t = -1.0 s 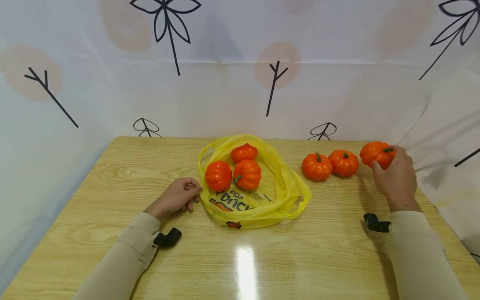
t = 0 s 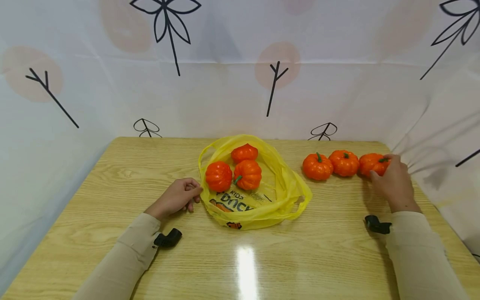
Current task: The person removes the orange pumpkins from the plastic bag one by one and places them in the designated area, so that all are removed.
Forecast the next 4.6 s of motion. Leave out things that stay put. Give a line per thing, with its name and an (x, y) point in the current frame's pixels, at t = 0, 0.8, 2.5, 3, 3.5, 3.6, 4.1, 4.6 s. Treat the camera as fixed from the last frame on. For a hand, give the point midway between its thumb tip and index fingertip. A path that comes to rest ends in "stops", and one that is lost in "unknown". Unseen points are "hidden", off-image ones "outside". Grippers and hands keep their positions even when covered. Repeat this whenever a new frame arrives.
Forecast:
right hand: (389, 163) (389, 163) (318, 150) (296, 157) (270, 167) (266, 168) (255, 175) (255, 179)

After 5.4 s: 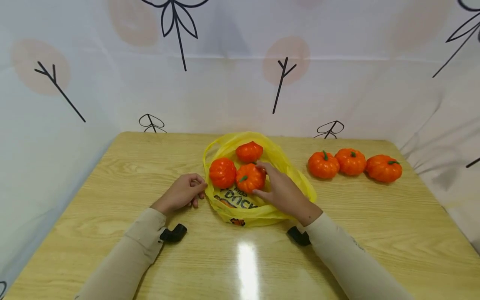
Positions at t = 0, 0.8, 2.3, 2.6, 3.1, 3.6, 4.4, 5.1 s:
orange toy pumpkin: (251, 178) (253, 179) (252, 181) (251, 181) (251, 181) (255, 174) (271, 173) (289, 170)
right hand: (260, 178) (260, 180) (258, 182) (258, 183) (257, 183) (262, 178) (279, 176) (298, 172)

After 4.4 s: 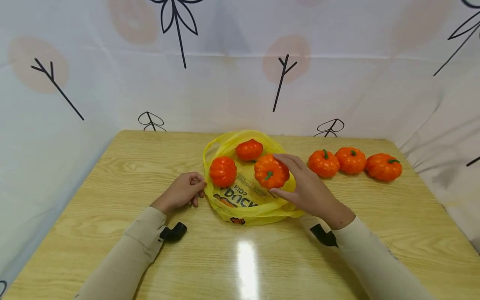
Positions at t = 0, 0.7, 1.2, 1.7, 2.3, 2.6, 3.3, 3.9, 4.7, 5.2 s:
orange toy pumpkin: (271, 172) (289, 168) (304, 169) (319, 171) (327, 179) (327, 181) (330, 182) (334, 179) stops
right hand: (279, 175) (298, 170) (309, 170) (325, 171) (333, 178) (334, 179) (335, 179) (340, 176) stops

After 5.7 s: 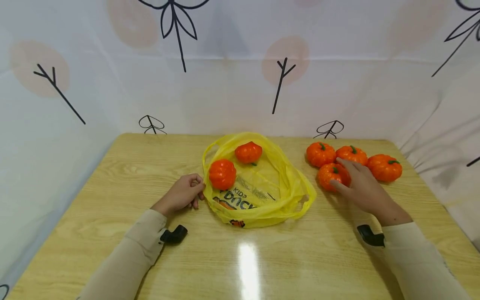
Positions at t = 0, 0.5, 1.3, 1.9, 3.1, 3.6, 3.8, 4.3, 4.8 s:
right hand: (340, 169) (337, 168) (319, 168) (304, 168) (265, 177) (251, 168) (246, 164) (229, 164) (222, 165)

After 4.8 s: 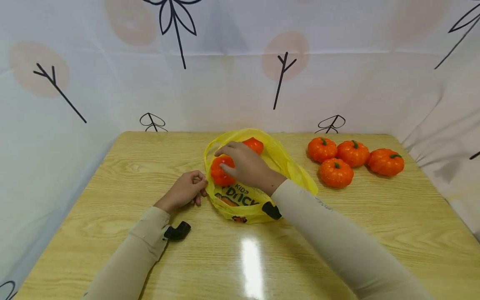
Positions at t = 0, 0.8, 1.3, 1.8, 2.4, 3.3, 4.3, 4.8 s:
orange toy pumpkin: (223, 171) (227, 172) (236, 172) (244, 172) (258, 170) (275, 177) (311, 175) (327, 168)
right hand: (224, 162) (227, 172) (236, 172) (246, 171) (263, 171) (282, 176) (317, 176) (332, 167)

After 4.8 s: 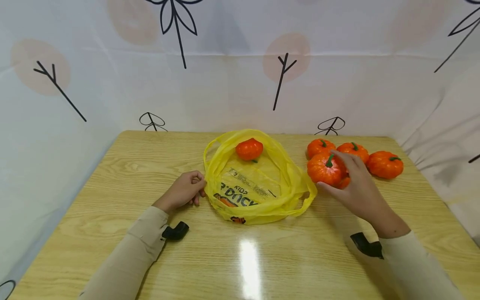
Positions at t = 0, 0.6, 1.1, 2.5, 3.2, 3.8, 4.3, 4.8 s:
orange toy pumpkin: (326, 169) (352, 162) (367, 164) (370, 175) (369, 175) (368, 176) stops
right hand: (332, 169) (358, 160) (373, 158) (379, 175) (377, 175) (377, 173) (381, 162) (372, 158)

